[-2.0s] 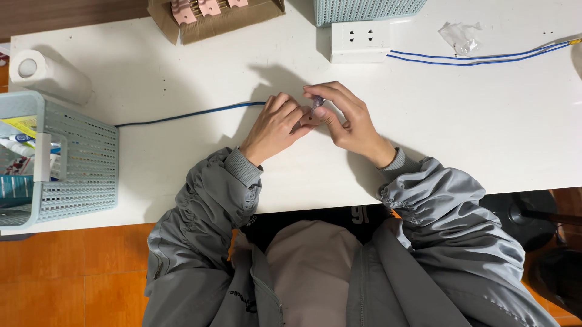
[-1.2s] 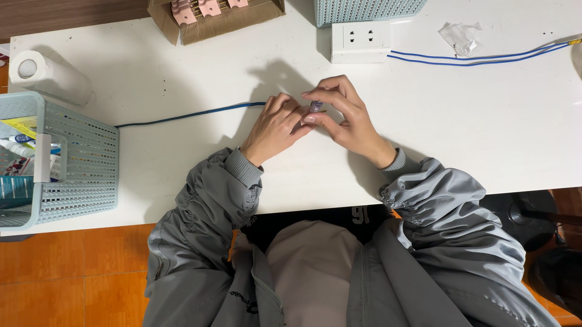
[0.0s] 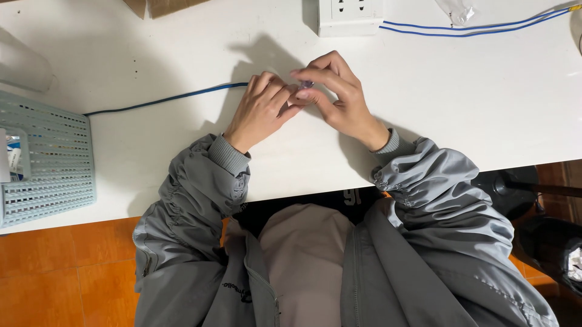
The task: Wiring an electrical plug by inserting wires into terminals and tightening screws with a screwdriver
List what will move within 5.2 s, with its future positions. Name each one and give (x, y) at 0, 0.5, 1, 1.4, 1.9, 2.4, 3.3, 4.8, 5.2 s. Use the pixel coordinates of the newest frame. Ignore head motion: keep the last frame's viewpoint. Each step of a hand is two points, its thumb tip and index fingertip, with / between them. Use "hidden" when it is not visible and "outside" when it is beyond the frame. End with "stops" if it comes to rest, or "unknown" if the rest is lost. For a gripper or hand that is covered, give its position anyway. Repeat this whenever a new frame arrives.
pink two-pin plug: (296, 98) (297, 97) (295, 98) (297, 96) (296, 97) (297, 95) (292, 92) (294, 93) (289, 86)
small screwdriver with clear purple handle: (306, 85) (308, 83) (306, 86) (309, 81) (309, 81) (313, 78) (343, 55) (338, 69) (340, 68)
left hand: (301, 104)/(293, 91) (300, 106)/(292, 93) (299, 104)/(294, 87) (299, 104)/(296, 88) (300, 104)/(294, 88) (300, 105)/(293, 91) (287, 83)/(295, 83) (292, 105)/(288, 94) (289, 99)/(288, 88)
right hand: (301, 90)/(296, 73) (309, 85)/(297, 66) (300, 92)/(296, 72) (305, 87)/(299, 67) (306, 89)/(298, 68) (311, 84)/(301, 66) (328, 65)/(327, 34) (309, 83)/(308, 72) (316, 75)/(311, 68)

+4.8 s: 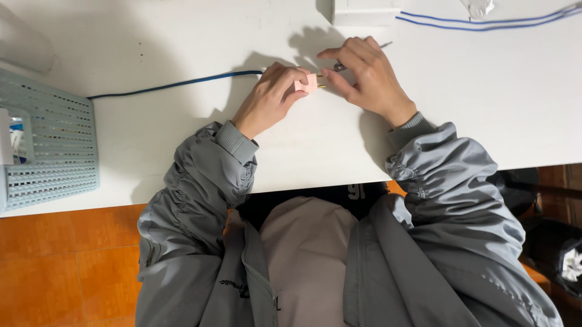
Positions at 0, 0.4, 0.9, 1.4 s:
pink two-pin plug: (306, 83) (302, 75) (282, 47) (290, 57)
small screwdriver with clear purple handle: (355, 59) (357, 58) (346, 73) (373, 41)
left hand: (304, 95)/(301, 83) (302, 89)/(301, 77) (279, 55)/(277, 34) (278, 58)/(293, 57)
right hand: (324, 72)/(323, 61) (331, 64)/(327, 57) (314, 78)/(312, 72) (356, 41)/(349, 22)

